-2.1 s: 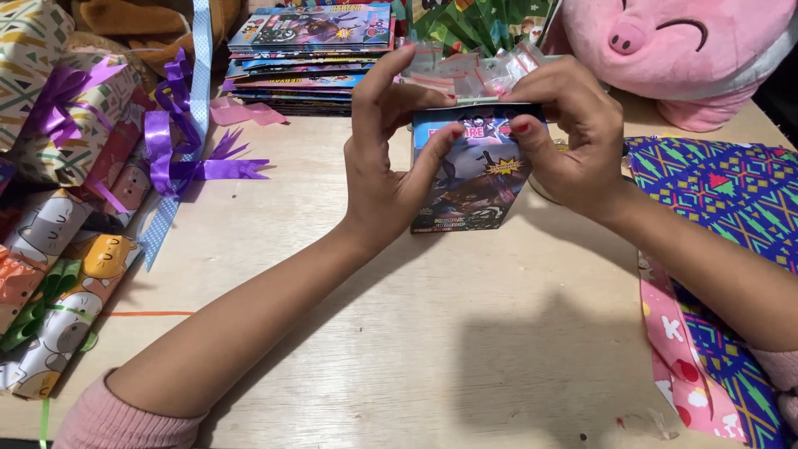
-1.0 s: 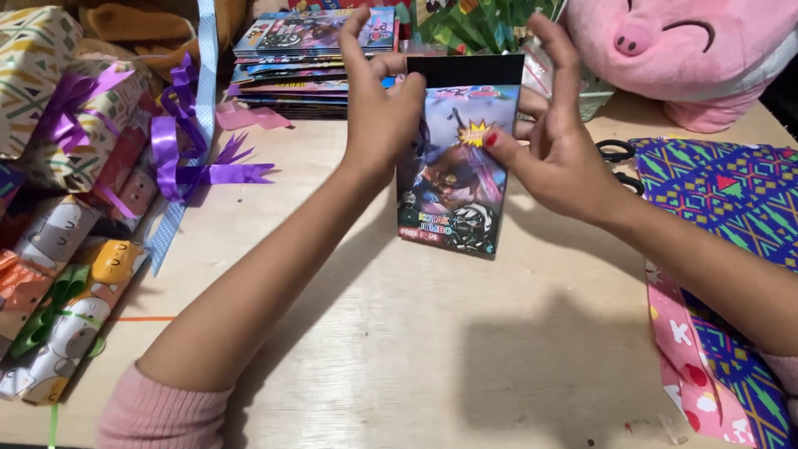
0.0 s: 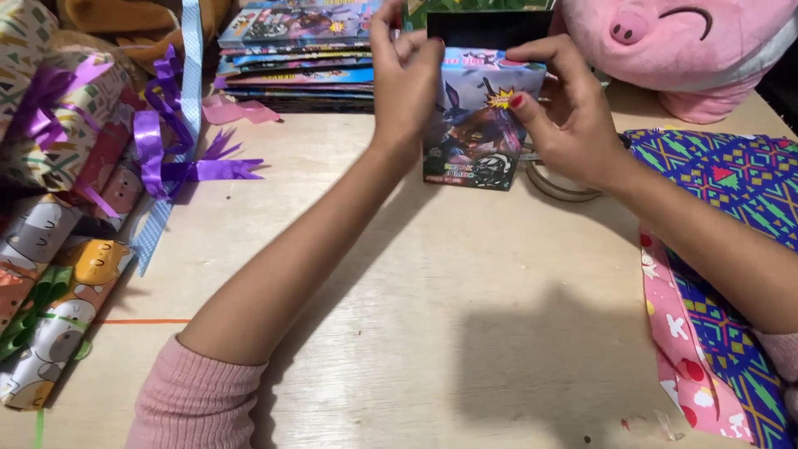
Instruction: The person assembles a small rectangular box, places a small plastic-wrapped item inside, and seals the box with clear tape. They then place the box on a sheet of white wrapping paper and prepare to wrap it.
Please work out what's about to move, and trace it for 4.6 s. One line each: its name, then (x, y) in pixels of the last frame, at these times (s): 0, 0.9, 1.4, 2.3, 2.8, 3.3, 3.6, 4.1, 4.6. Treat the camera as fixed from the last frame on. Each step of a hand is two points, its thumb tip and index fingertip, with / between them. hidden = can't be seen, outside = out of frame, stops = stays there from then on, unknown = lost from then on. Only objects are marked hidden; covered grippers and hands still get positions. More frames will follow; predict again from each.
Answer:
Free Fire printed box: (480, 118) (488, 116) (491, 117) (496, 154) (507, 149) (483, 129) (468, 125) (465, 128) (463, 131)
left hand: (434, 43)/outside (455, 58)/outside (471, 63)/(440, 12) (477, 128)/(505, 64) (498, 135)/(514, 78) (496, 161)/(493, 134) (491, 159)/(488, 137) (494, 167)/(489, 152) (496, 174)/(485, 163)
right hand: (512, 91)/(513, 58) (524, 78)/(534, 42) (527, 79)/(529, 59) (527, 104)/(535, 44) (553, 59)/(553, 64) (545, 78)/(545, 90) (508, 119)/(510, 128) (494, 139)/(499, 163) (492, 147)/(493, 162)

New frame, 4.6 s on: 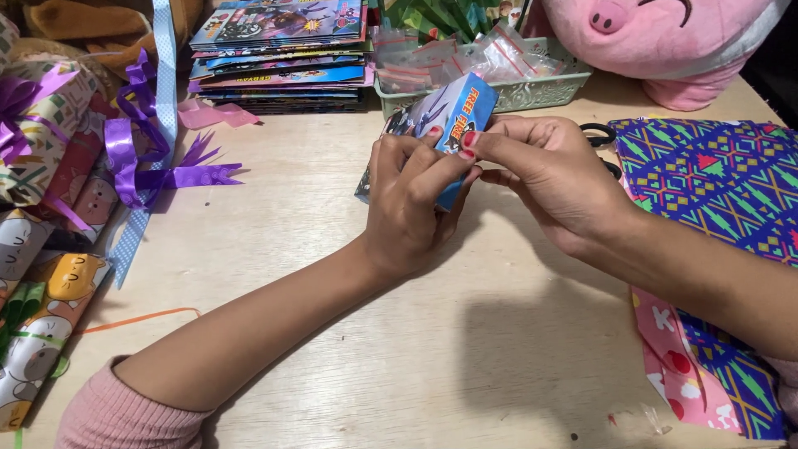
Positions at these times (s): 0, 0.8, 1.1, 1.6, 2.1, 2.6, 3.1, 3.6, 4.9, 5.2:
Free Fire printed box: (436, 127) (437, 127) (437, 125) (437, 117) (441, 116) (432, 117) (426, 113) (445, 135) (414, 125) (407, 115)
left hand: (473, 171)/(458, 160) (472, 178)/(464, 159) (472, 170)/(464, 151) (466, 155)/(453, 139) (463, 143)/(459, 123) (462, 140)/(450, 117) (452, 136)/(440, 116) (469, 165)/(459, 144) (425, 171)/(372, 85) (426, 161)/(366, 83)
right hand: (468, 142)/(469, 159) (465, 138)/(473, 163) (463, 130)/(480, 161) (462, 131)/(470, 158) (467, 129)/(469, 149) (459, 130)/(458, 148) (451, 129)/(446, 145) (434, 188)/(433, 182) (440, 174)/(439, 128) (438, 172)/(438, 122)

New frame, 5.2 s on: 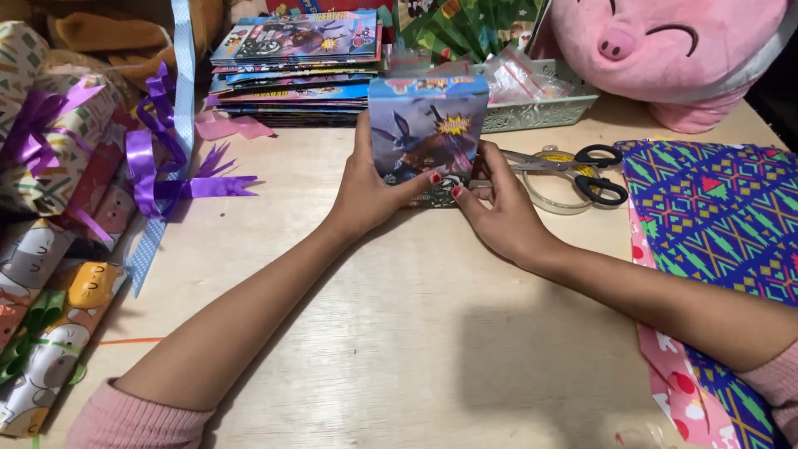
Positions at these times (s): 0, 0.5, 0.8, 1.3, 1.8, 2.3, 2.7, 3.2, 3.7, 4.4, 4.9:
Free Fire printed box: (426, 137) (420, 142) (441, 136) (453, 118) (438, 127) (441, 123) (449, 125) (433, 140) (432, 138) (453, 126) (450, 127)
left hand: (444, 182)/(387, 106) (412, 137)/(390, 99) (404, 139)/(423, 112) (433, 169)/(434, 126) (433, 154)/(420, 132) (438, 175)/(391, 87) (451, 194)/(394, 89) (457, 194)/(456, 143) (473, 207)/(484, 162) (441, 189)/(396, 102) (395, 174)/(393, 110)
right hand: (454, 192)/(455, 144) (458, 187)/(465, 139) (475, 180)/(477, 130) (493, 175)/(496, 127) (483, 172)/(488, 131) (480, 162)/(475, 123) (452, 188)/(482, 118) (508, 170)/(463, 170) (513, 153)/(463, 165) (451, 197)/(487, 131) (453, 201)/(486, 133)

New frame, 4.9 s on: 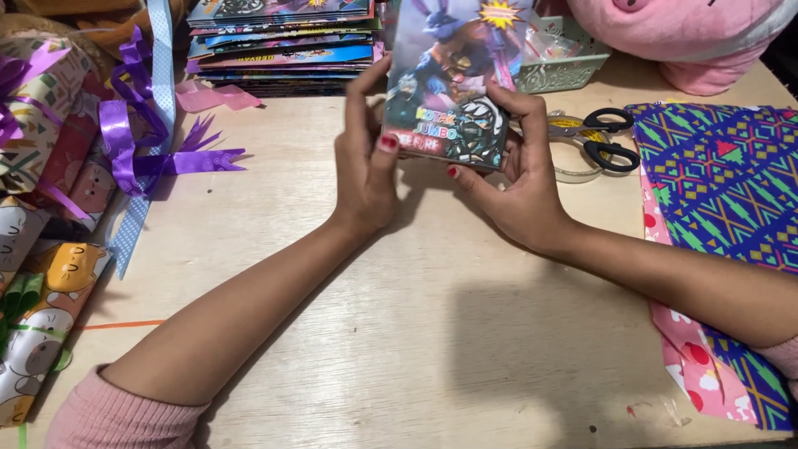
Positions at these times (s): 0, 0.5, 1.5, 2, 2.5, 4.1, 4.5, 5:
white-backed wrapping paper sheet: (688, 349) (688, 349) (688, 349) (688, 349) (717, 346) (596, 218) (478, 310) (502, 303)
blue patterned wrapping paper: (729, 218) (729, 218) (729, 218) outside outside (793, 254) stops
left hand: (392, 137)/(388, 67) (395, 127)/(397, 71) (445, 116)/(433, 28) (747, 289)/outside (672, 308)/(773, 238) (336, 100)/outside (320, 236)/(314, 155) (518, 387)/(535, 283)
right hand: (454, 169)/(491, 92) (495, 150)/(466, 116) (668, 315)/(620, 271) (751, 422)/(711, 299) (784, 356)/(750, 303) outside (683, 128)/(672, 95) (468, 94)/outside

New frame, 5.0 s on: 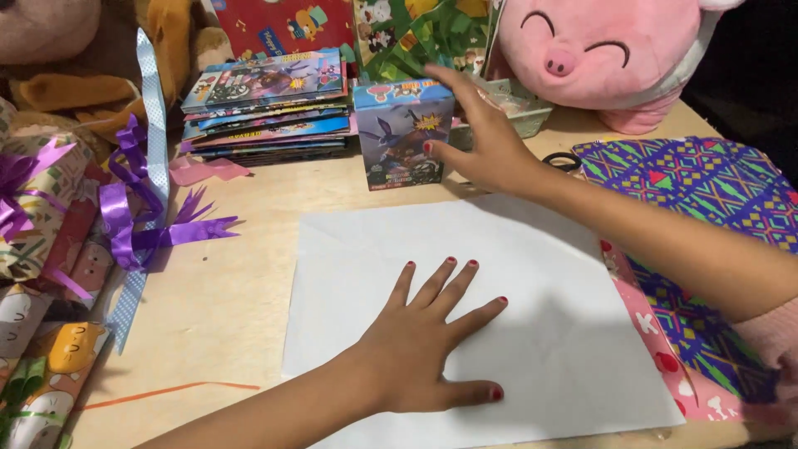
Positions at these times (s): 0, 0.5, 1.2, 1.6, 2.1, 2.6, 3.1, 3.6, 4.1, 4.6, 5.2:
Free Fire printed box: (403, 135) (453, 152) (436, 272) (442, 276) (431, 273) stops
black-handled scissors: (559, 163) (559, 163) (559, 163) (559, 163) (523, 168) (539, 169) (533, 168) (620, 90) (443, 151) (451, 185) (443, 192)
roll of clear tape: hidden hidden hidden hidden hidden hidden hidden (595, 91) (421, 145) (413, 174) (421, 179)
white-backed wrapping paper sheet: (474, 318) (451, 303) stops
left hand: (502, 397)/(507, 300) (451, 297)/(442, 231) (412, 241)/(371, 173) (442, 266)/(425, 206) (336, 202)/(338, 166) (354, 233)/(359, 201) (357, 235)/(359, 201) (360, 222)/(357, 200) (438, 186)/(411, 90) (441, 208)/(398, 129) (436, 214)/(414, 125)
right hand: (428, 144)/(425, 72) (499, 135)/(501, 85) (457, 227)/(442, 193) (443, 223)/(416, 199) (544, 176)/(508, 165) (555, 210)/(510, 161) (550, 217)/(508, 162) (628, 139)/(585, 47) (432, 192)/(443, 106) (436, 213)/(445, 186) (422, 225)/(442, 196)

